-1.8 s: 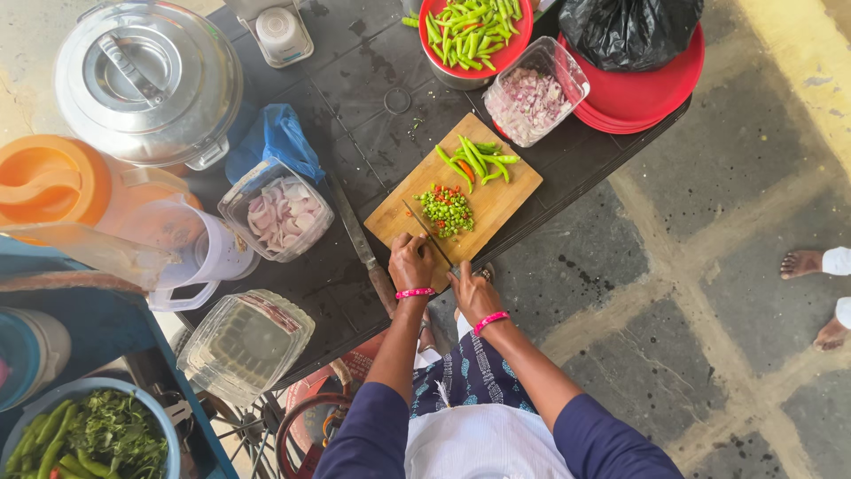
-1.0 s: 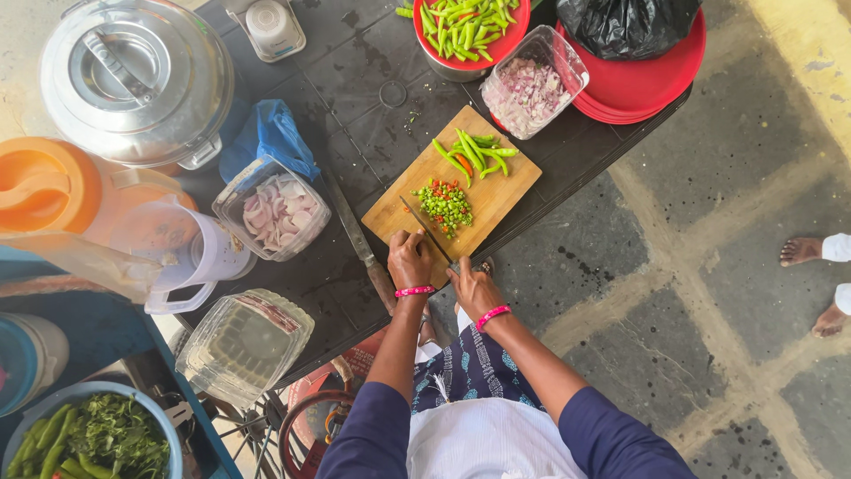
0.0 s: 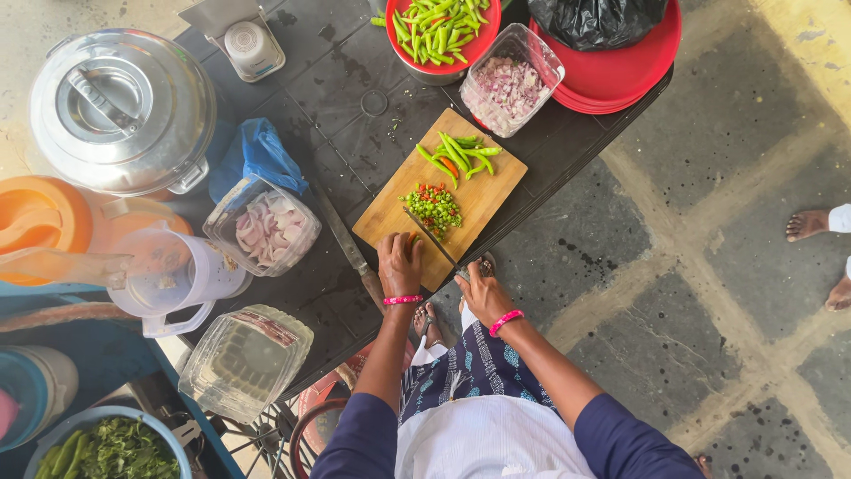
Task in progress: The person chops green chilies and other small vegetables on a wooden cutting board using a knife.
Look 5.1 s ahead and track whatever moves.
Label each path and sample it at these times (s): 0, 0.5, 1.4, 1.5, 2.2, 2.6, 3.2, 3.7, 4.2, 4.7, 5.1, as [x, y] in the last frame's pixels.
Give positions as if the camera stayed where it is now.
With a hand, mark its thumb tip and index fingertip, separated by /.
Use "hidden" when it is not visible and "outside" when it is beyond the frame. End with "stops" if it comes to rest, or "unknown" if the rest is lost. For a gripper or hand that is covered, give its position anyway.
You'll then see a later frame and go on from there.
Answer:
small kitchen knife: [441, 249] [429, 251] [431, 249] [425, 245] [429, 248] [421, 245] [438, 254] [443, 271] [421, 248] [439, 269] [457, 265]
right hand: [458, 277]/[473, 262] [443, 275]/[458, 271] [445, 274]/[459, 272] [439, 270]/[454, 265] [442, 272]/[456, 270] [436, 269]/[451, 266] [453, 281]/[467, 275] [455, 295]/[467, 280] [438, 274]/[455, 271] [451, 289]/[467, 280] [483, 291]/[498, 287]

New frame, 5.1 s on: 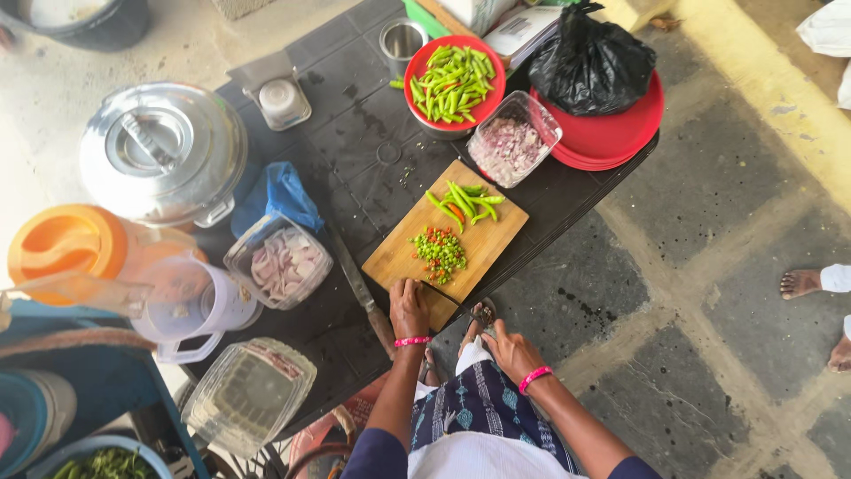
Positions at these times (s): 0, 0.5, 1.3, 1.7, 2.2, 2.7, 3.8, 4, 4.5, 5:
small kitchen knife: [461, 307] [452, 290] [431, 294] [447, 312] [424, 296] [432, 293] [423, 295] [444, 323] [424, 295] [427, 299]
right hand: [486, 334]/[501, 330] [466, 321]/[479, 313] [441, 320]/[457, 316] [465, 344]/[481, 335] [441, 320]/[456, 314] [444, 317]/[459, 313] [435, 319]/[451, 315] [461, 344]/[478, 322] [438, 321]/[452, 317] [441, 323]/[455, 316]

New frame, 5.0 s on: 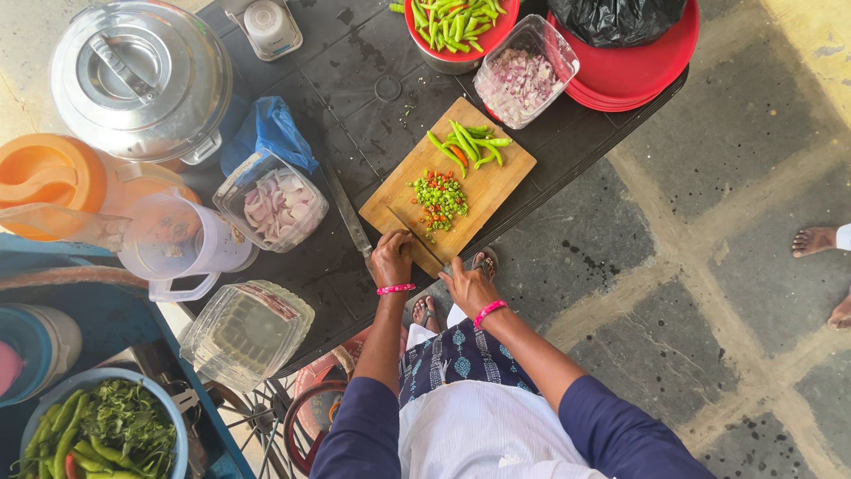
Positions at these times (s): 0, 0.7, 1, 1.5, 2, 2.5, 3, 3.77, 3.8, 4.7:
small kitchen knife: [428, 250] [448, 247] [435, 249] [427, 245] [437, 251] [436, 253] [426, 247] [426, 250] [426, 251] [447, 268]
right hand: [442, 275]/[456, 268] [464, 277]/[483, 258] [445, 276]/[459, 273] [439, 272]/[452, 269] [455, 284]/[468, 274] [447, 279]/[464, 275] [437, 271]/[451, 268] [438, 274]/[452, 269] [438, 275]/[453, 271] [459, 297]/[480, 273]

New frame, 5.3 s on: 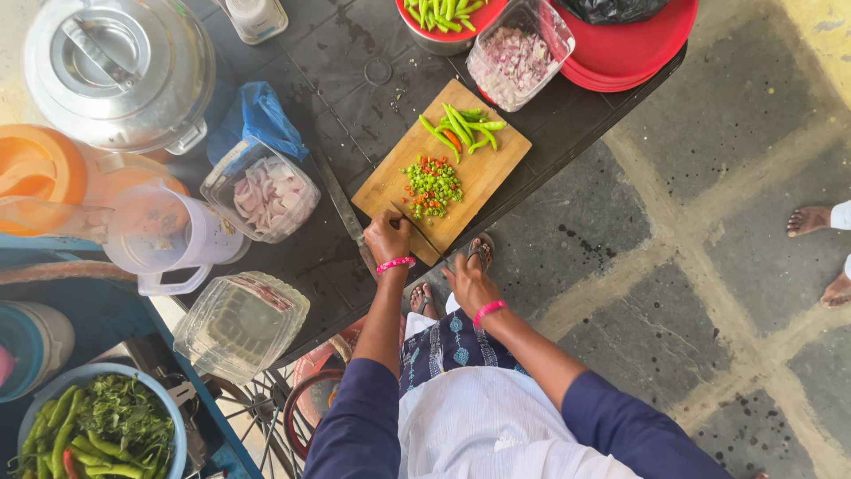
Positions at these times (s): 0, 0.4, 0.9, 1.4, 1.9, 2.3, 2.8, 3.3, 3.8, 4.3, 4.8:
small kitchen knife: [429, 245] [423, 235] [425, 244] [422, 247] [448, 220] [446, 220] [445, 213] [443, 211] [464, 213] stops
small bunch of long green chilies: hidden hidden hidden hidden [449, 123] [463, 114] [458, 101] [399, 149] [398, 212] [399, 211] [399, 203]
left hand: [400, 219]/[397, 217] [398, 218]/[396, 215] [396, 218]/[389, 213] [372, 192]/[368, 185] [437, 145]/[453, 132] [450, 141]/[464, 133] [460, 135]/[468, 126] [396, 141]/[390, 136] [397, 207]/[385, 202] [394, 222]/[385, 211] [399, 210]/[393, 206]
right hand: [444, 268]/[461, 262] [435, 262]/[451, 256] [436, 269]/[454, 263] [450, 272]/[464, 265] [463, 240]/[477, 232] [464, 241]/[476, 231] [460, 235]/[472, 228] [463, 238]/[476, 232] [482, 243]/[489, 227] [482, 239]/[490, 229] [476, 239]/[487, 231]

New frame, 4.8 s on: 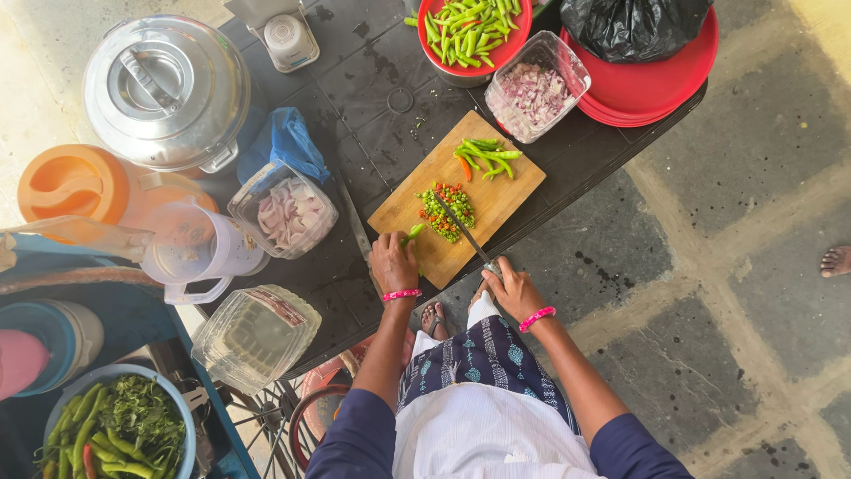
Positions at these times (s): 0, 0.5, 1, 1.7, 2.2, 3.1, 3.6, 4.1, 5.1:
small kitchen knife: [473, 243] [470, 242] [444, 248] [437, 244] [445, 248] [452, 253] [441, 250] stops
right hand: [486, 273]/[497, 264] [483, 272]/[495, 265] [456, 272]/[469, 272] [446, 267]/[462, 268] [455, 275]/[472, 275] [463, 284]/[480, 283] [450, 279]/[467, 276] [445, 267]/[462, 268] [445, 270]/[461, 273]

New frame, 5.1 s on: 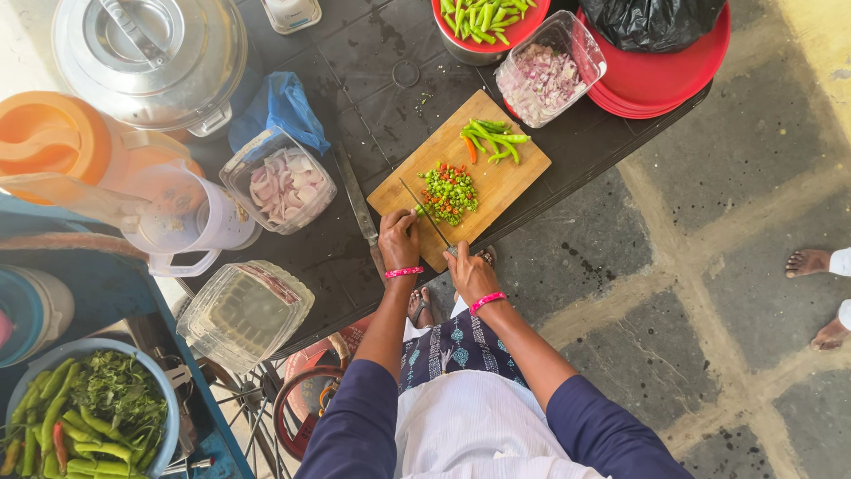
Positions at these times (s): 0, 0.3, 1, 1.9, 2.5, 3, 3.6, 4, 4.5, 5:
small kitchen knife: [436, 229] [432, 223] [445, 235] [429, 230] [441, 238] [433, 234] [468, 252] [462, 237] [433, 225] [450, 244]
small bunch of long green chilies: [418, 212] [416, 212] [416, 216] [411, 221] [412, 220] [412, 217] [428, 231] [421, 218] stops
left hand: [414, 219]/[414, 214] [413, 219]/[414, 214] [414, 217]/[415, 216] [412, 219]/[412, 216] [413, 222]/[413, 219] [412, 221]/[413, 217] [430, 236]/[426, 228] [423, 228]/[412, 213] [413, 221]/[411, 219] [412, 220]/[413, 219]
right hand: [445, 254]/[459, 257] [442, 251]/[458, 253] [458, 265]/[475, 262] [443, 256]/[460, 255] [452, 267]/[468, 265] [446, 261]/[461, 260] [480, 277]/[491, 268] [472, 264]/[482, 261] [447, 256]/[462, 255] [464, 275]/[480, 275]

